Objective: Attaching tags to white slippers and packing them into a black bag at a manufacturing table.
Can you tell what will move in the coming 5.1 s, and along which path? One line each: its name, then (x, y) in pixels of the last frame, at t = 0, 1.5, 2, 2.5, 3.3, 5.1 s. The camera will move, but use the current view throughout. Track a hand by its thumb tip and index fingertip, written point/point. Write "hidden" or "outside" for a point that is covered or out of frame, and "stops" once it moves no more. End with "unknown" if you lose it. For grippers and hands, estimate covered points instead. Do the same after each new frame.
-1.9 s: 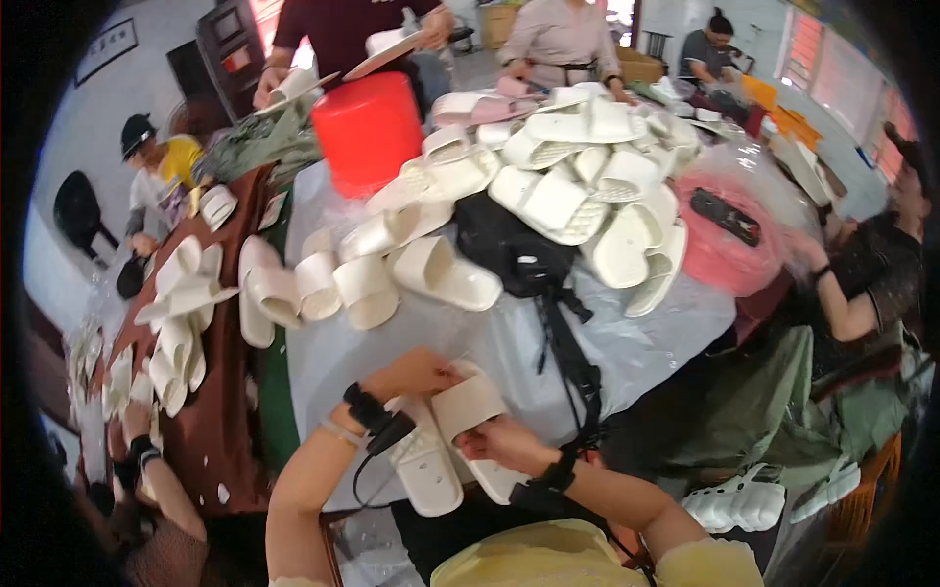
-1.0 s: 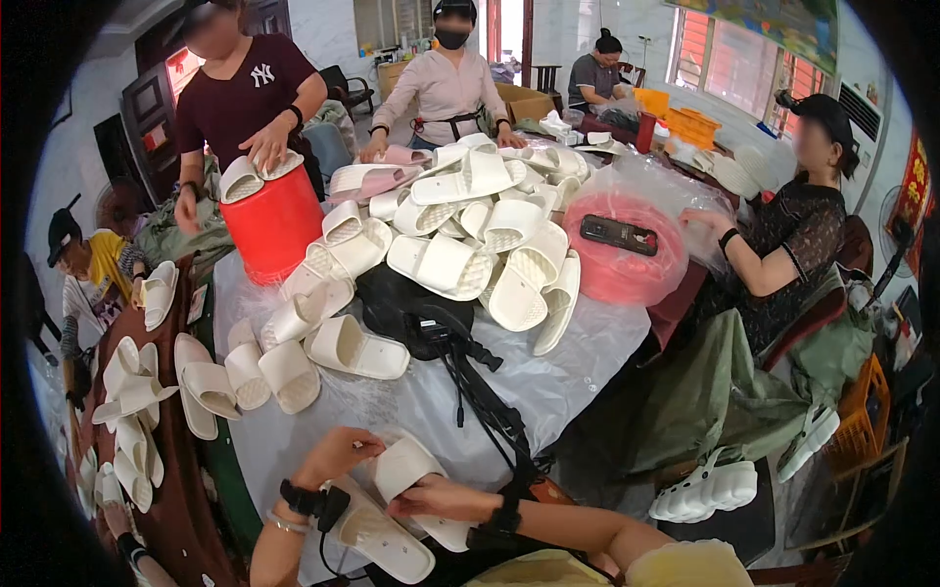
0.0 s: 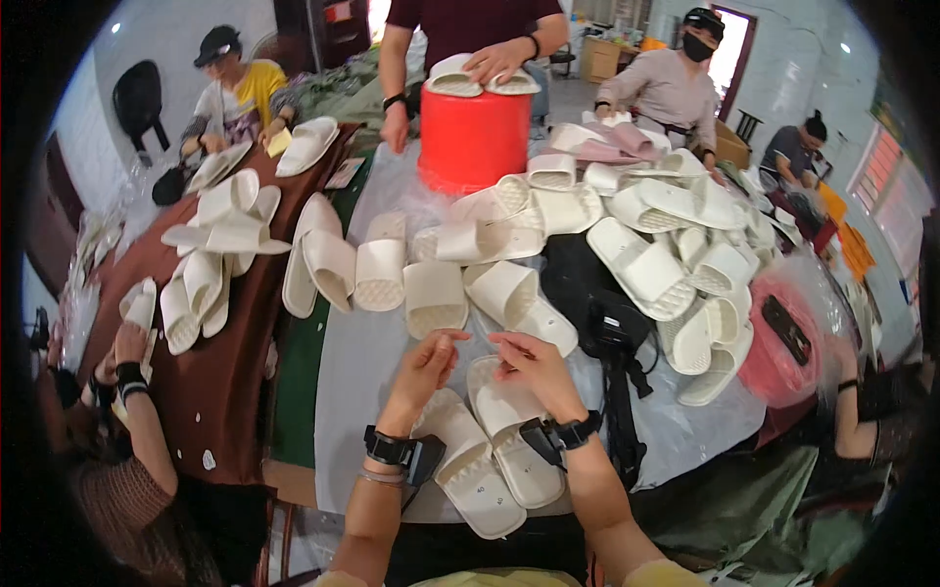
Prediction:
thin plastic tag loop: (476, 338) (477, 361) (473, 363) (475, 363) (464, 368) (444, 358)
left hand: (449, 336)/(463, 346) (473, 373)/(472, 372) (469, 371)/(468, 375) (467, 368)/(466, 372) (454, 370)/(453, 371) (476, 372)/(469, 373)
right hand: (503, 345)/(493, 339) (494, 365)/(487, 357) (484, 367)/(482, 361) (489, 364)/(490, 356) (482, 373)/(481, 362) (678, 276)/(679, 265)

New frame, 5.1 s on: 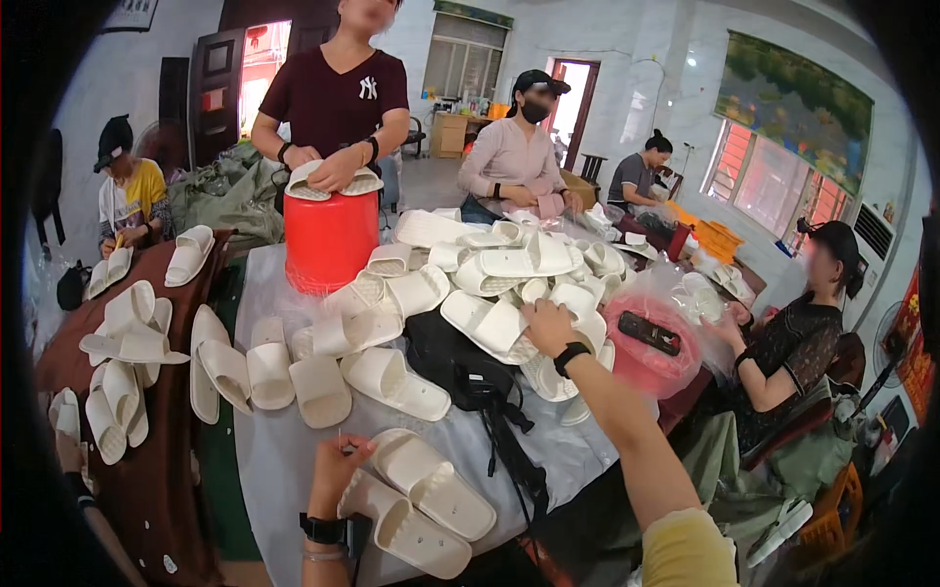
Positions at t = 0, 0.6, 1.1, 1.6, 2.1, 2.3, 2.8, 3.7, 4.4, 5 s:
white slipper: (489, 326) (582, 244) (618, 158) (587, 238) hidden hidden hidden hidden hidden hidden
white slipper: (574, 305) (574, 305) (574, 305) (519, 332) (557, 240) (592, 195) (589, 197) hidden hidden hidden
white slipper: (558, 367) (558, 367) (558, 367) (558, 367) (558, 367) (558, 367) (558, 367) (558, 367) (600, 363) (583, 314)
white slipper: (587, 389) (587, 389) (587, 389) (587, 389) (587, 389) (587, 389) (587, 389) (587, 389) (586, 430) hidden
right hand: (531, 323)/(530, 314) (631, 249)/(641, 255) (594, 199)/(615, 190) (518, 338)/(536, 298) (568, 256)/(575, 222) (595, 207)/(610, 165) (579, 264)/(589, 232) (598, 341)/(594, 322) (619, 346)/(607, 354) (563, 398)/(559, 407)

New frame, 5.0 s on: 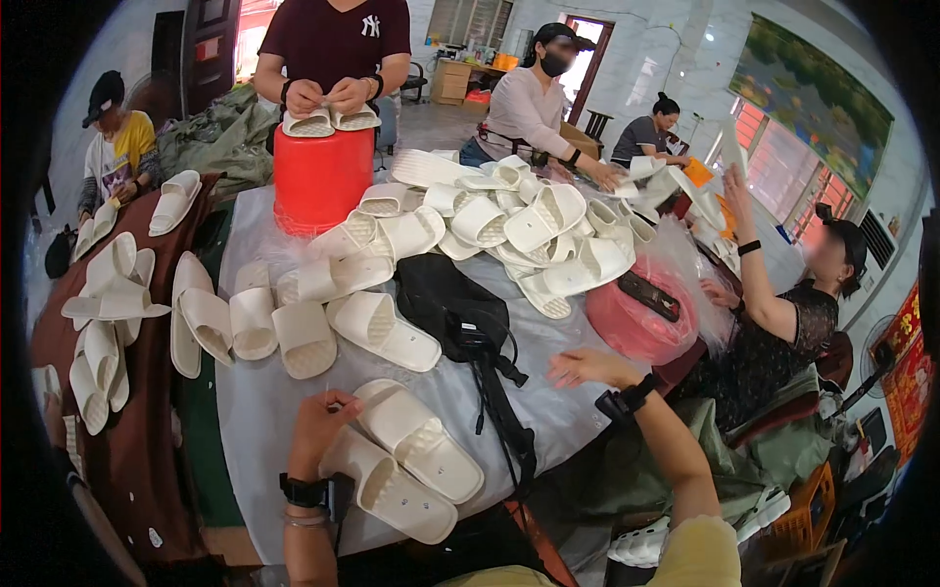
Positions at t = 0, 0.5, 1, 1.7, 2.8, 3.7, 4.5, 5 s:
white slipper: (419, 440) (419, 440) (422, 472) stops
thin plastic tag loop: (332, 404) (322, 393) (326, 397) (317, 391) (329, 379) (351, 403) (373, 402) (370, 404)
left hand: (360, 405)/(355, 407) (348, 389)/(347, 387) (350, 393)/(354, 392) (346, 390)/(347, 391) (330, 378)/(343, 388) (352, 409)/(353, 407) (368, 408)/(373, 407) (371, 413)/(373, 412)
right hand: (556, 359)/(550, 367) (404, 408)/(387, 375) (423, 465)/(410, 415) (389, 378)/(387, 368) (413, 360)/(409, 369) (370, 382)/(369, 385) (383, 396)/(378, 393) (380, 399)/(376, 397)

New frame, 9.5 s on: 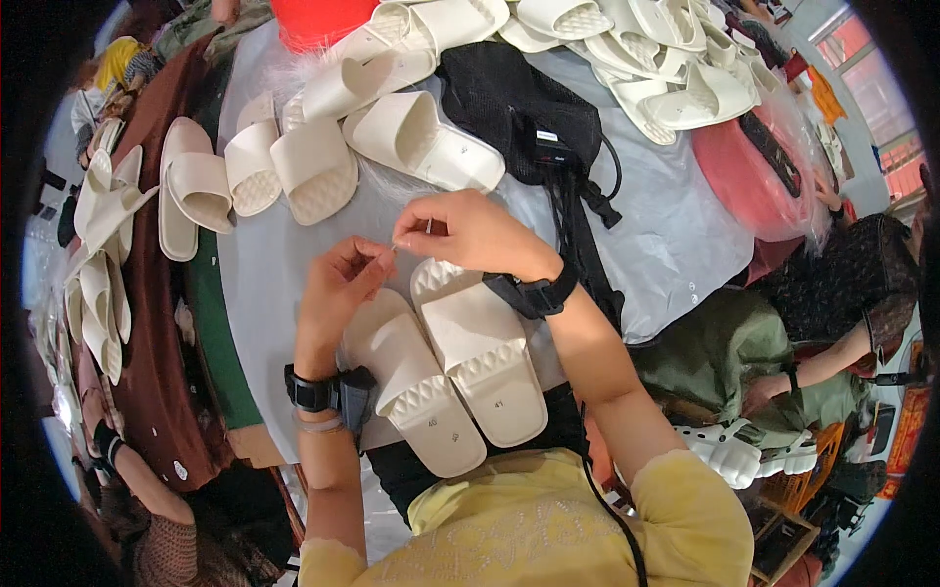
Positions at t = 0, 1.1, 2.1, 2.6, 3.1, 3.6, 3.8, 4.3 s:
white slipper: (414, 384) (414, 384) (414, 384) (414, 384) (414, 384) (414, 384) (414, 384) (395, 369)
thin plastic tag loop: (394, 248) (391, 252) (400, 255) (407, 247) (407, 255) (396, 270) hidden hidden
left hand: (387, 255)/(388, 257) (383, 257)/(386, 261) (394, 260)/(397, 259) (399, 257)/(403, 254) (402, 267)/(404, 265) (387, 284)/(386, 278) (388, 361)/(387, 354) (383, 348)/(387, 340)
right hand: (407, 244)/(405, 236) (406, 251)/(404, 243) (412, 251)/(411, 242) (418, 243)/(418, 237) (419, 253)/(417, 246) (414, 271)/(413, 263) (419, 246)/(418, 241) (414, 269)/(411, 262)

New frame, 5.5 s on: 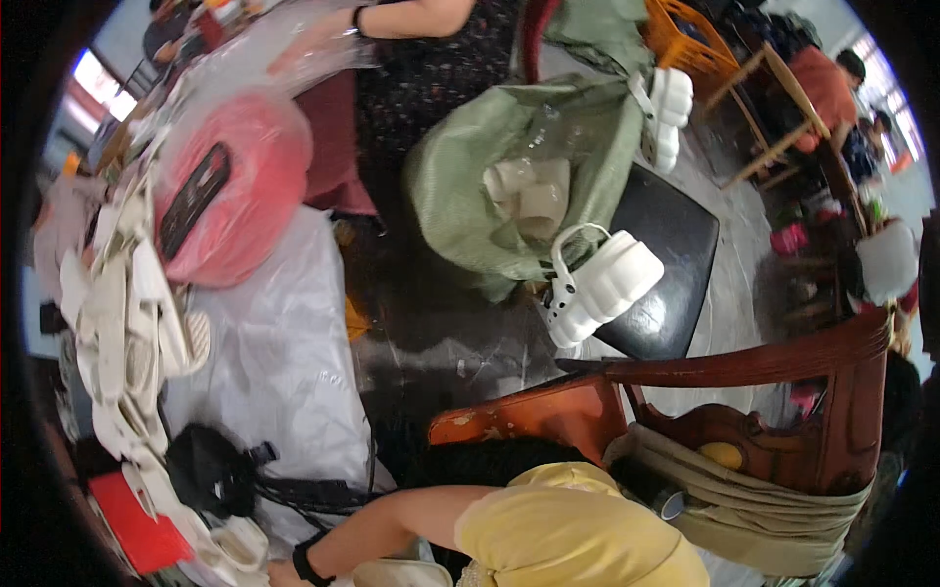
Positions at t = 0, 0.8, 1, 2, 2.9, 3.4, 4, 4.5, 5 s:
left hand: outside (273, 586)/(273, 581) (284, 581)/(284, 575) outside stops
right hand: (283, 584)/(284, 578) outside outside outside stops

